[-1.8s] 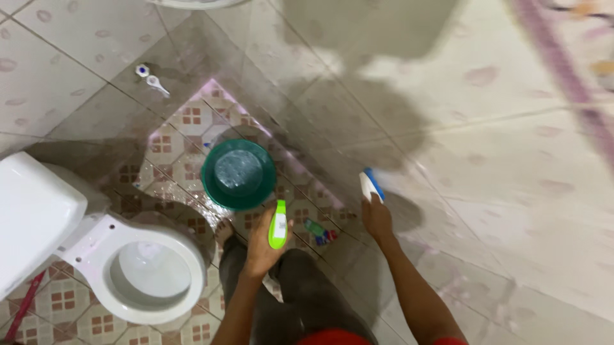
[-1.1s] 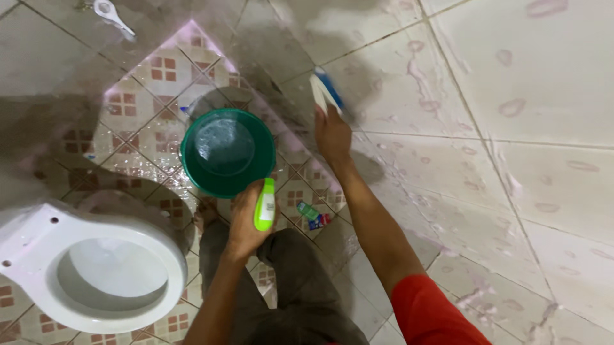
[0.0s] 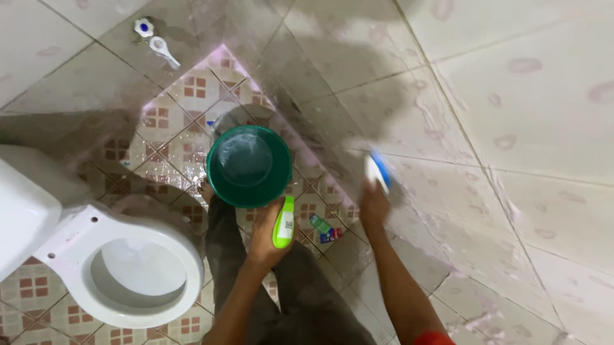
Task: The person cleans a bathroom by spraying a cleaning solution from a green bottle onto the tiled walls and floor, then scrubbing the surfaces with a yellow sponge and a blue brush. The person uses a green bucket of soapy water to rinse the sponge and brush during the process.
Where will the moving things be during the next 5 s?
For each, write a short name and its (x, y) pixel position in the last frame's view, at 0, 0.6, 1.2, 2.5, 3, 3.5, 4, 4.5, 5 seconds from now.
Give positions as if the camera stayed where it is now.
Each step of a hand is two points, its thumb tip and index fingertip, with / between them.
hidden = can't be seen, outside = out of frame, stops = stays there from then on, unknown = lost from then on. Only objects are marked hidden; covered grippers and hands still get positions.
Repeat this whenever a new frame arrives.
white scrub brush with blue bristles: (377, 172) (387, 180) (350, 127) (350, 147) (364, 160) (336, 120) (328, 109) (324, 116) (358, 109)
spray bottle with green trigger head: (283, 224) (250, 185) (253, 178) (294, 223) (308, 222) (273, 185) (244, 165) (253, 163) (274, 173)
left hand: (290, 220)/(281, 194) (266, 181)/(251, 156) (265, 180)/(251, 151) (309, 218)/(298, 196) (323, 214)/(312, 190) (290, 181)/(276, 155) (260, 160)/(244, 133) (271, 161)/(258, 134) (288, 164)/(280, 140)
right hand: (365, 182)/(371, 175) (375, 185)/(388, 185) (338, 137)/(343, 131) (342, 158)/(341, 163) (354, 172)/(356, 174) (324, 130)/(329, 132) (310, 114)/(316, 109) (313, 121)/(310, 125) (347, 106)/(339, 109)

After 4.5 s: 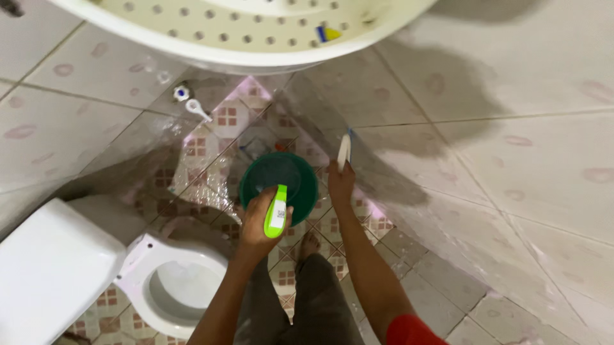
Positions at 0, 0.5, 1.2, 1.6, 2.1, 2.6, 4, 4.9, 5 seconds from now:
white scrub brush with blue bristles: (344, 151) (373, 151) (380, 144) (394, 144) (396, 145) (372, 197) (315, 148) (252, 136) (242, 132)
spray bottle with green trigger head: (275, 214) (301, 220) (293, 196) (291, 199) (290, 200) (313, 240) (273, 214) (232, 189) (231, 180)
green plastic bucket: (279, 189) (279, 189) (279, 189) (279, 189) (279, 189) (279, 189) (279, 189) (225, 177) (215, 171)
left hand: (292, 210)/(279, 188) (308, 211)/(299, 191) (302, 197)/(296, 172) (303, 195)/(297, 173) (302, 202)/(295, 178) (319, 232)/(306, 208) (288, 201)/(266, 195) (244, 179)/(225, 174) (243, 173)/(224, 167)
right hand: (333, 157)/(331, 160) (361, 150)/(355, 151) (367, 137)/(362, 138) (374, 140)/(367, 140) (375, 144)/(364, 147) (360, 209)/(357, 213) (313, 166)/(317, 158) (250, 152)/(256, 143) (240, 148)/(246, 141)

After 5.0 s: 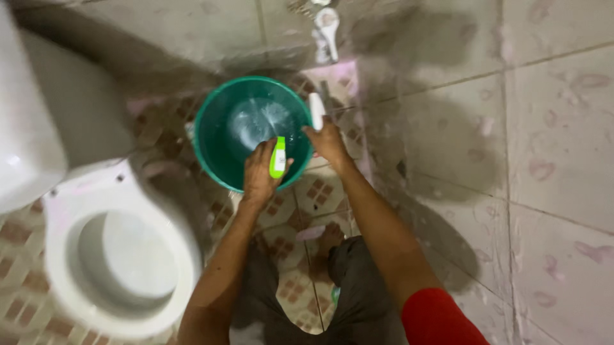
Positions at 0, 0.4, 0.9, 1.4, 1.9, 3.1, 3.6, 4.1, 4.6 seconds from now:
white scrub brush with blue bristles: (318, 111) (347, 75) (483, 109) (485, 70) outside (392, 44) (416, 1) outside outside
spray bottle with green trigger head: (277, 160) (264, 130) (266, 146) stops
left hand: (290, 160)/(273, 137) (276, 136)/(259, 110) (313, 157)/(300, 141) (307, 155)/(301, 149) (307, 154)/(302, 150) (310, 154)/(305, 149) (311, 149)/(305, 143) stops
right hand: (303, 128)/(314, 124) (349, 92)/(354, 82) (457, 134)/(478, 119) (457, 95)/(473, 78) outside (395, 35)/(402, 26) (404, 11)/(402, 6) (382, 5)/(380, 6) (376, 3)/outside

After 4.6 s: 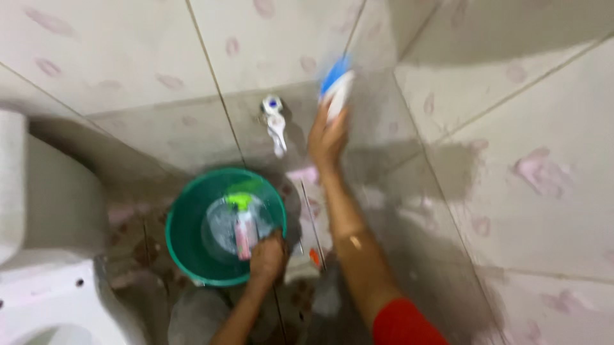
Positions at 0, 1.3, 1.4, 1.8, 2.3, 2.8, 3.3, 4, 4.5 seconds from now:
white scrub brush with blue bristles: (336, 88) (357, 56) outside (355, 144) (328, 193) (363, 206) (410, 152) (395, 114) (420, 247)
left hand: (281, 237)/(279, 233) (282, 236)/(280, 232) (280, 239)/(278, 235) (288, 233)/(282, 230) (297, 217)/(292, 212) (354, 204)/(361, 209) (402, 146)/(399, 147) (386, 112)/(383, 120) (410, 188)/(397, 174)
right hand: (323, 112)/(332, 110) (348, 74)/(350, 77) (370, 32)/(366, 38) (344, 158)/(349, 155) (330, 205)/(338, 183) (365, 289)/(374, 263) outside/(405, 337) outside outside

